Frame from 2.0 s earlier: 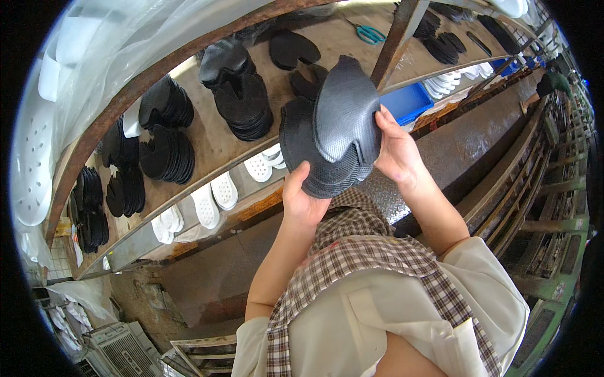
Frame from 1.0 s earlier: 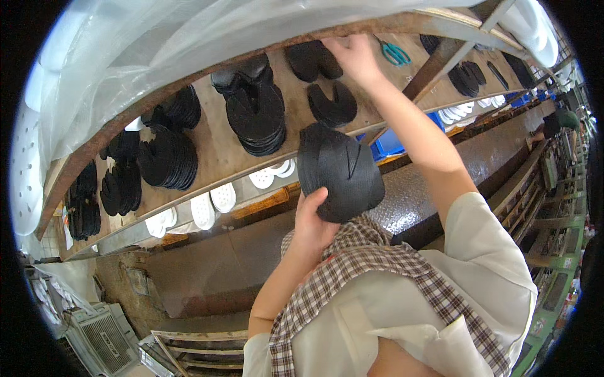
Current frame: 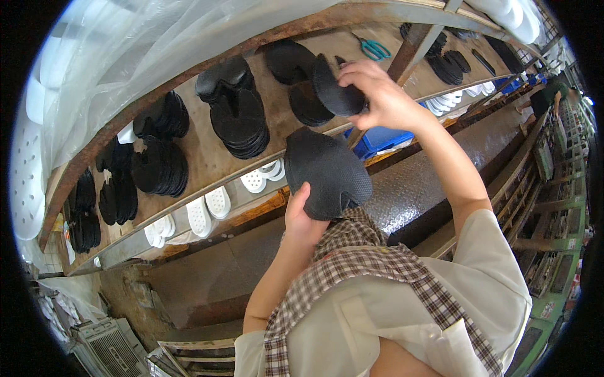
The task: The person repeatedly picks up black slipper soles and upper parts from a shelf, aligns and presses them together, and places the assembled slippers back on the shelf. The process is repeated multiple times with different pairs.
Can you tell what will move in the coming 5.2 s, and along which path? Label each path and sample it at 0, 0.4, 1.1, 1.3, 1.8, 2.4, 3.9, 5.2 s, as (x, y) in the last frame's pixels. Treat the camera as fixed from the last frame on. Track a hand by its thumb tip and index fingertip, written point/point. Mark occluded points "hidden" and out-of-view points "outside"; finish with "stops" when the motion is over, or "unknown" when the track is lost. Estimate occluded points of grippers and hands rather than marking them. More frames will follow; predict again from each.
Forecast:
stack of black sole pieces: (326, 174) (321, 173) (317, 166) (318, 175) (313, 173) (320, 170) (287, 60) (292, 63)
small black heel piece: (337, 88) (312, 102) (312, 102) (312, 102) (312, 102) (312, 102) hidden hidden
large black sole piece: (327, 172) (324, 170) (370, 105) (333, 64) (290, 61) (290, 61) hidden hidden
small black heel piece: hidden hidden (329, 173) (326, 183) (328, 184) (340, 178) (315, 102) (315, 102)
left hand: (307, 182)/(318, 166) (312, 189)/(314, 165) (297, 168)/(310, 150) (302, 180)/(314, 162) (301, 185)/(306, 166) (303, 168)/(323, 151) (318, 205)/(302, 186) (329, 199)/(327, 195)
right hand: (356, 115)/(347, 83) (343, 113)/(335, 80) (398, 106)/(391, 90) (355, 52)/(347, 49) (301, 51)/(308, 40) (360, 208)/(347, 183) (301, 53)/(307, 38) outside

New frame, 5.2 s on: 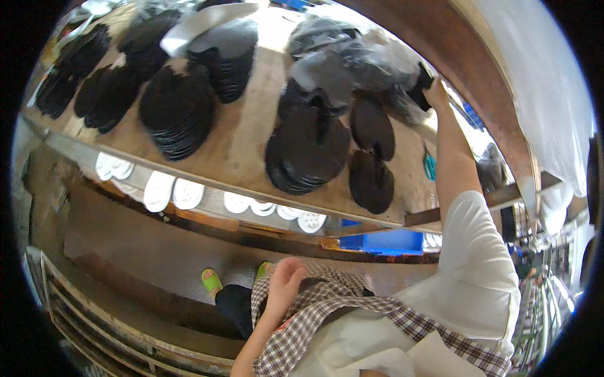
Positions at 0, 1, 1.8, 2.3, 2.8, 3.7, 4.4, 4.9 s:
stack of black sole pieces: (421, 88) (426, 145) (375, 217) (319, 255) (298, 263) (304, 256) (352, 235) (357, 232)
small black heel piece: hidden hidden (424, 225) (403, 245) (377, 183) (386, 180) stops
large black sole piece: hidden hidden hidden (327, 261) (309, 265) (314, 259) (369, 234) (378, 231)
left hand: (302, 270)/(301, 265) (329, 249)/(338, 230) (353, 226)/(372, 208) (304, 274)/(315, 243) (276, 290)/(288, 252) (279, 285)/(291, 247) (343, 270)/(344, 229) (345, 266)/(346, 229)
right hand: (426, 89)/(434, 79) (433, 167)/(453, 145) (403, 256)/(401, 229) (375, 272)/(385, 227) (364, 214)/(365, 183) (374, 197)/(384, 170) (383, 243)/(400, 220) (395, 243)/(411, 221)

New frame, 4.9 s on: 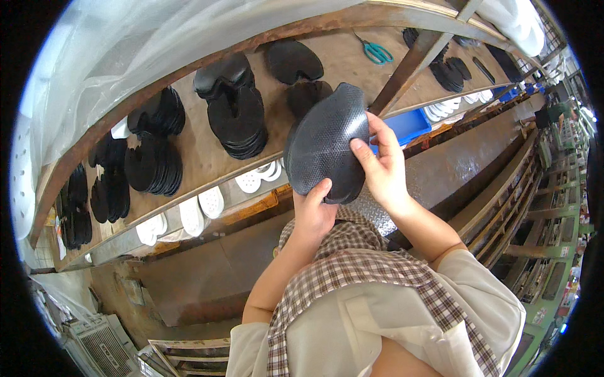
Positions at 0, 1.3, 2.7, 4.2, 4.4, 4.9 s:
stack of black sole pieces: (326, 149) (303, 154) (299, 177) (309, 165) (300, 155) (310, 167)
large black sole piece: (328, 141) (291, 61) (291, 61) hidden hidden hidden
small black heel piece: hidden (309, 151) (307, 97) stops
large black sole piece: hidden hidden (299, 173) (293, 63) stops
small black heel piece: hidden hidden hidden (303, 172) (301, 167) (324, 140)
left hand: (330, 182)/(318, 152) (276, 186)/(310, 147) (294, 204)/(281, 174) (308, 188)/(275, 164) (294, 175)/(277, 153) (316, 188)/(292, 165)
right hand: (355, 141)/(360, 115) (328, 190)/(310, 149) (326, 116)/(321, 82) (293, 40)/(296, 32) (324, 189)/(301, 151) (336, 169)/(330, 126)

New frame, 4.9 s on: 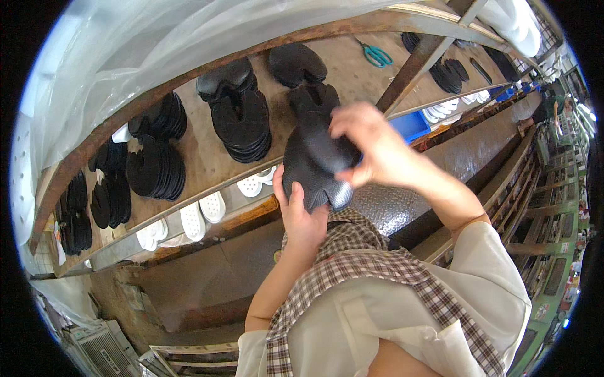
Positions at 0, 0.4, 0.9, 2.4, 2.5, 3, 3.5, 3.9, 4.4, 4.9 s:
stack of black sole pieces: (315, 170) (302, 181) (313, 145) (315, 160) (316, 163) (311, 181) (315, 147) (300, 53) (296, 61) (296, 61)
small black heel piece: (330, 143) (315, 107) (316, 101) (316, 101) (316, 101) hidden hidden hidden hidden hidden
large black sole piece: (315, 174) (301, 179) (315, 142) (296, 63) (296, 63) (296, 63) (296, 63) hidden hidden hidden
small black heel piece: hidden hidden hidden (328, 165) (329, 166) (313, 104) (320, 102) stops
left hand: (322, 190)/(297, 168) (296, 206)/(279, 182) (284, 173)/(300, 146) (310, 178)/(301, 159) (309, 181)/(300, 163) (294, 203)/(285, 186) (297, 170)/(286, 151) (317, 128)/(293, 113) (328, 196)/(313, 179) (312, 216)/(303, 209)
right hand: (342, 171)/(336, 129) (334, 128)/(324, 96) (338, 147)/(336, 119) (345, 197)/(329, 159) (346, 195)/(334, 157) (325, 126)/(321, 97) (337, 116)/(330, 79) (322, 44)/(320, 36) (320, 32)/(328, 20) (339, 2)/(349, 4)

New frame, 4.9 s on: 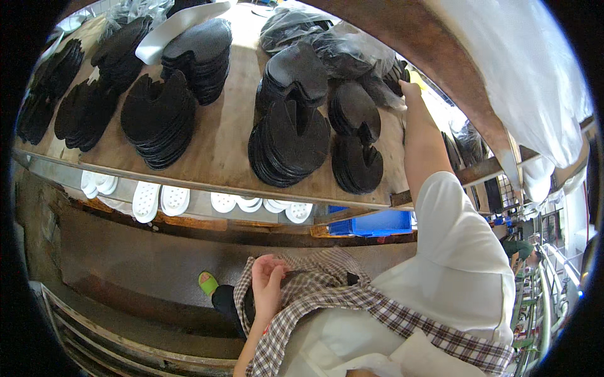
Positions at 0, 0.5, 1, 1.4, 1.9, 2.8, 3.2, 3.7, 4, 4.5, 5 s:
stack of black sole pieces: (398, 77) (399, 75) (416, 74) (418, 102) (393, 179) (366, 227) (360, 232) (338, 240) (324, 244) (313, 251) (337, 232)
small black heel piece: hidden hidden hidden hidden hidden (394, 205) (381, 209) (363, 242) (399, 246) (359, 167) (392, 168)
large black sole piece: hidden hidden hidden hidden hidden hidden hidden hidden hidden (329, 250) (363, 224)
left hand: (279, 267)/(273, 255) (285, 254)/(278, 245) (276, 260)/(273, 251) (298, 269)/(297, 255) (308, 164)/(352, 194) (341, 183)/(371, 195) (350, 245)/(355, 218) (311, 252)/(332, 236) (302, 252)/(317, 236) (297, 272)/(295, 239) (330, 259)/(310, 206)
right hand: (398, 81)/(404, 88) (401, 88)/(407, 90) (432, 71)/(430, 71) (436, 97)/(436, 93) (413, 216)/(413, 186) (393, 210)/(401, 209) (408, 223)/(404, 211) (349, 285)/(360, 248) (382, 273)/(396, 228) (360, 193)/(363, 157) (357, 262)/(383, 200)

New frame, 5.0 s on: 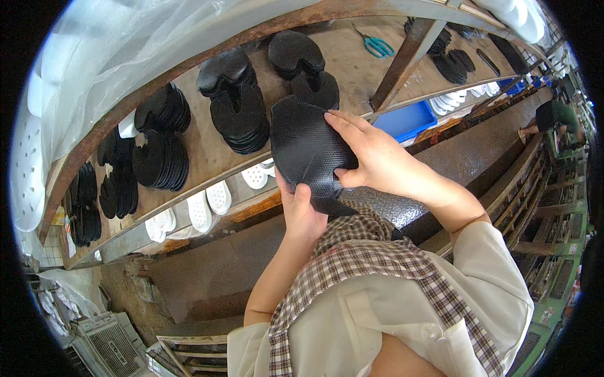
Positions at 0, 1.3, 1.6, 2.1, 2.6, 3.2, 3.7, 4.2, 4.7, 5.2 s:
stack of black sole pieces: (312, 158) (306, 137) (311, 139) (311, 152) (312, 138) (319, 156) (316, 175) (315, 154) (312, 150) (317, 150)
large black sole piece: (311, 144) (292, 54) (292, 54) (292, 54) (292, 54) (292, 54) (292, 54) (292, 54) (292, 54) hidden
small black heel piece: hidden hidden hidden hidden (321, 143) (330, 158) (312, 96) (315, 85) stops
large black sole piece: hidden hidden hidden hidden hidden hidden (317, 173) (313, 142) (308, 134) (312, 50)
left hand: (306, 183)/(287, 149) (303, 162)/(289, 138) (301, 161)/(290, 138) (285, 166)/(299, 138) (289, 164)/(301, 135) (307, 176)/(305, 150) (299, 199)/(292, 174) (299, 167)/(290, 139) (290, 162)/(287, 132) (294, 163)/(289, 141)
right hand: (341, 176)/(331, 114) (341, 182)/(322, 147) (355, 171)/(350, 156) (322, 176)/(313, 169) (335, 181)/(321, 134) (347, 192)/(327, 157) (324, 113)/(308, 85) (340, 170)/(334, 106) (344, 153)/(331, 92) (328, 56)/(339, 21)

